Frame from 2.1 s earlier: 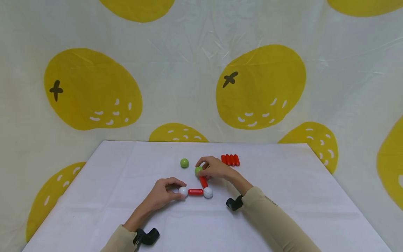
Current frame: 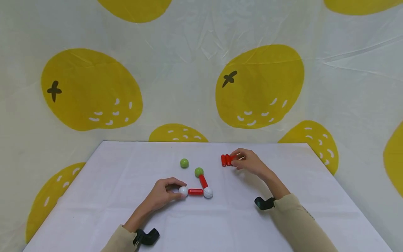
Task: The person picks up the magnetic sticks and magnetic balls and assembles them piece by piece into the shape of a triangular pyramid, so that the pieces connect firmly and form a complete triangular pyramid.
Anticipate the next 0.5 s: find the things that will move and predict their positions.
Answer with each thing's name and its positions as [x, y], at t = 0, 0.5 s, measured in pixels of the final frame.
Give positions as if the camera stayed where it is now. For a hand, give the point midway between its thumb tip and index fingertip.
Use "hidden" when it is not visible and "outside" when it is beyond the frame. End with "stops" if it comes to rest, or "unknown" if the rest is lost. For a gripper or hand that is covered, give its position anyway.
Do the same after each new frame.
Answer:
right hand: [235, 160] [242, 155]

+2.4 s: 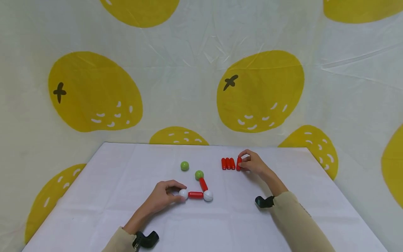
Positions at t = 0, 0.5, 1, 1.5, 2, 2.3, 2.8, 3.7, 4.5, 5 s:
red magnetic stick: [239, 164] [237, 164] [226, 165] [211, 172] [200, 177] [194, 180] [190, 182] stops
right hand: [243, 161] [241, 161] [230, 162] [214, 169] [203, 173] [198, 177] [194, 178] [206, 178] [205, 177] [204, 176]

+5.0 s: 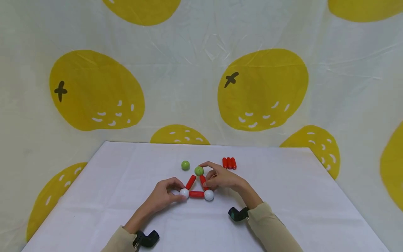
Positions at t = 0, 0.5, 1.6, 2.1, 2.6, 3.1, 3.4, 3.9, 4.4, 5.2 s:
right hand: [205, 177] [204, 177] [206, 178] [206, 178] [206, 180] [211, 172] [224, 162] [236, 159] [236, 161] [238, 162]

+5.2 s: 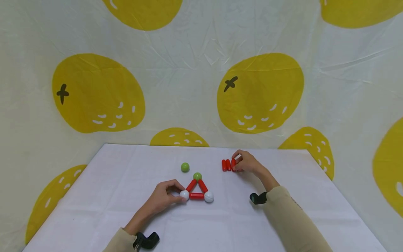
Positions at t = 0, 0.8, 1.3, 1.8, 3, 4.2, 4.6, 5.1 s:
red magnetic stick: [234, 165] [235, 164] [227, 167] [216, 176] [203, 186] stops
right hand: [237, 164] [238, 162] [230, 166] [218, 175] [205, 185] [203, 183] [203, 182] [207, 178]

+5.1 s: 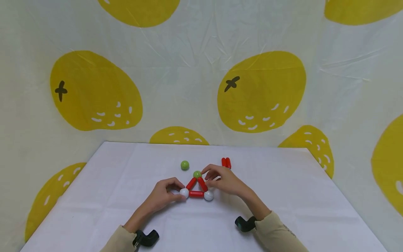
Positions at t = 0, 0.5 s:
right hand: [208, 179] [223, 166]

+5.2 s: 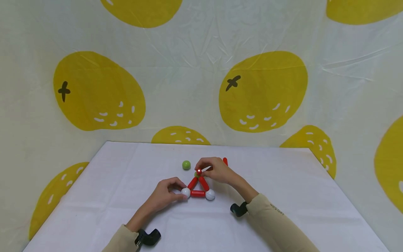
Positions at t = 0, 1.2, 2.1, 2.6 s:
right hand: [201, 172] [215, 160] [229, 162] [230, 162]

